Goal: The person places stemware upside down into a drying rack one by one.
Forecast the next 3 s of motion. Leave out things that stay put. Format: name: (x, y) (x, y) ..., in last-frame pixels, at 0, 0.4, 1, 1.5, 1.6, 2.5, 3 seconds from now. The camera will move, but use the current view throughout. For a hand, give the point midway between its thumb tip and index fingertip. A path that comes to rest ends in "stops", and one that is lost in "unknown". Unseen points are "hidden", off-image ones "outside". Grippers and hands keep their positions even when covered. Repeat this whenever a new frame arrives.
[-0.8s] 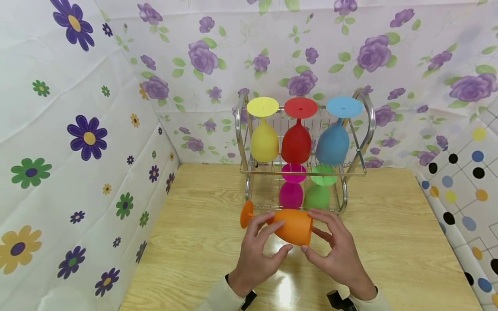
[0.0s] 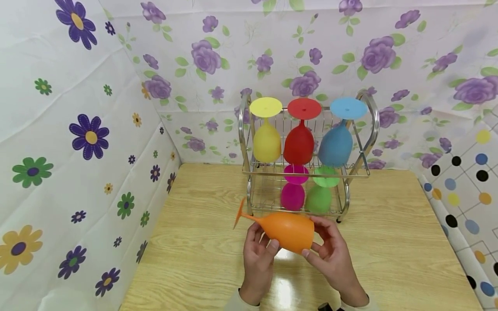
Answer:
orange plastic wine glass: (283, 230) (280, 230) (271, 218) (267, 210) (266, 209) (266, 198) (269, 190)
left hand: (268, 226) (268, 226) (263, 215) (263, 205) (262, 203) (263, 193) (265, 186)
right hand: (302, 231) (299, 232) (320, 223) (335, 210) (339, 208) (342, 196) (342, 196)

